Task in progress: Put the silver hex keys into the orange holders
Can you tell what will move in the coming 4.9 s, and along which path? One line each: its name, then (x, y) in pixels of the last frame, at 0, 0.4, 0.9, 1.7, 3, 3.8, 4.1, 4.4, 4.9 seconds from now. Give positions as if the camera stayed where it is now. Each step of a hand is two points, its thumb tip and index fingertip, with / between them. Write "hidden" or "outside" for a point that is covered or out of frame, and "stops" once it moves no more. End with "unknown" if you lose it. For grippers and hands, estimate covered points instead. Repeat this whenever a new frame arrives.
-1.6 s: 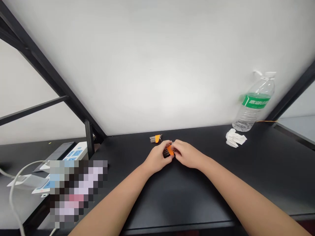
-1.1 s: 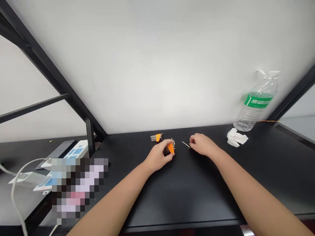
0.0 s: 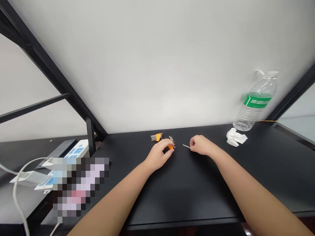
small silver hex key: (187, 146) (186, 146) (179, 146) (178, 147) hidden hidden hidden hidden hidden
tiny silver hex key: hidden (183, 148) hidden hidden hidden (181, 151) (178, 151) stops
left hand: (172, 149)/(175, 145) (170, 145)/(174, 143) (172, 150)/(172, 138) (172, 151)/(172, 139) (174, 154)/(174, 141) stops
right hand: (194, 149)/(193, 150) (194, 150)/(193, 151) (186, 149)/(186, 151) (184, 147)/(184, 151) (181, 149)/(182, 152) (188, 156)/(188, 156) (186, 155)/(185, 156) (186, 154)/(186, 156) (184, 150)/(183, 154)

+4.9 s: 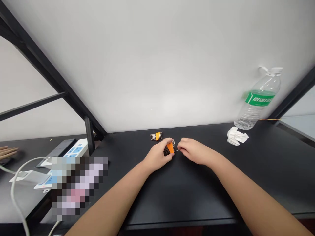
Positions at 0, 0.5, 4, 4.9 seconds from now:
orange hex key holder: (170, 148) (170, 146) (178, 143) (170, 141)
left hand: (173, 154)/(174, 140) (173, 153)/(173, 141) (156, 198)/(158, 196) (171, 141)/(170, 141)
right hand: (184, 150)/(182, 154) (178, 150)/(178, 153) (179, 146)/(175, 143) (174, 145)/(174, 144)

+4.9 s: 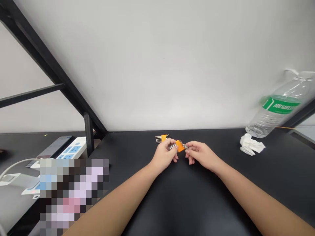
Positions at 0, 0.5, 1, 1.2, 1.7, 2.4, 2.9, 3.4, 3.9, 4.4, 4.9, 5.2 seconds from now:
orange hex key holder: (180, 146) (171, 146) (175, 149) (173, 146) (173, 147) (178, 150) (173, 148) (178, 151) (173, 147) (178, 150) stops
large silver hex key: (184, 146) (188, 146) (187, 151) (186, 153) stops
long silver hex key: hidden (179, 148) (183, 150) (188, 143) (188, 149) hidden hidden hidden hidden hidden hidden hidden
left hand: (181, 146)/(179, 146) (176, 149)/(174, 150) (179, 152)/(178, 152) (176, 150)/(176, 151) (175, 149)/(177, 150) (179, 150)/(180, 153) (175, 150)/(176, 152) (180, 152)/(180, 154) (176, 148)/(176, 150) (181, 152)/(180, 150) (180, 153)/(180, 151) (180, 154)/(179, 152)
right hand: (185, 151)/(183, 150) (193, 148)/(189, 146) (187, 152)/(184, 149) (196, 146)/(192, 144) (196, 152)/(191, 152) (191, 152)/(185, 148) (193, 154)/(190, 154) (184, 153)/(182, 151) (192, 154)/(190, 154) (184, 151)/(182, 150) (183, 153)/(182, 153) (183, 154)/(182, 154)

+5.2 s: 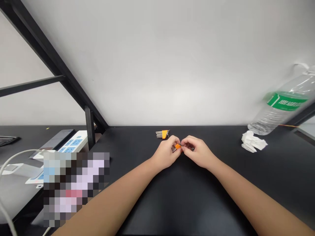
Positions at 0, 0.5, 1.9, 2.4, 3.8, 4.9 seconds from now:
left hand: (181, 149)/(180, 147) (181, 148)/(179, 146) (178, 147)/(181, 144) (180, 149)/(183, 146) (180, 149)/(180, 147) (177, 144)/(177, 142)
right hand: (184, 149)/(183, 149) (184, 149)/(180, 147) (190, 147)/(188, 147) (185, 148)/(180, 144) (186, 144)/(181, 144) (192, 153)/(188, 152)

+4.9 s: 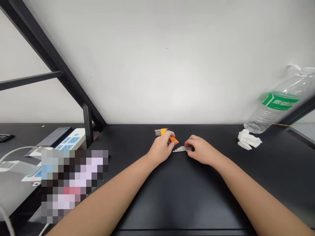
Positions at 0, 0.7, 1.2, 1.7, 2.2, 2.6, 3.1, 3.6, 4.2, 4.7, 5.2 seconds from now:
large silver hex key: (179, 151) (179, 151) (179, 151) (182, 153) (183, 137) (183, 138) (179, 141) (177, 140) hidden hidden hidden
long silver hex key: hidden hidden hidden hidden (183, 149) (183, 149) (182, 150) (183, 147) (182, 141) stops
right hand: (190, 150)/(186, 149) (185, 143)/(181, 143) (195, 145)/(190, 146) (192, 153)/(190, 156) (193, 139)/(187, 140) (195, 140)/(187, 141) (189, 149)/(188, 150) (192, 147)/(191, 151) (192, 140)/(187, 143) (191, 141)/(188, 145) (192, 141)/(185, 144)

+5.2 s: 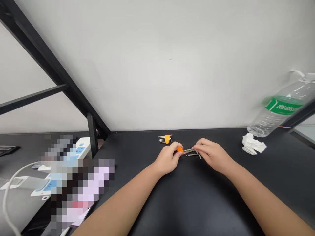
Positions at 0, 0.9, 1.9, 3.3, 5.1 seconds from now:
left hand: (181, 152)/(183, 150) (180, 150)/(182, 143) (184, 154)/(186, 154) (180, 149)/(181, 148) (184, 151)/(188, 149)
right hand: (198, 149)/(192, 151) (201, 156)/(200, 159) (196, 152)/(190, 155) (198, 151)/(193, 151) outside/(259, 229)

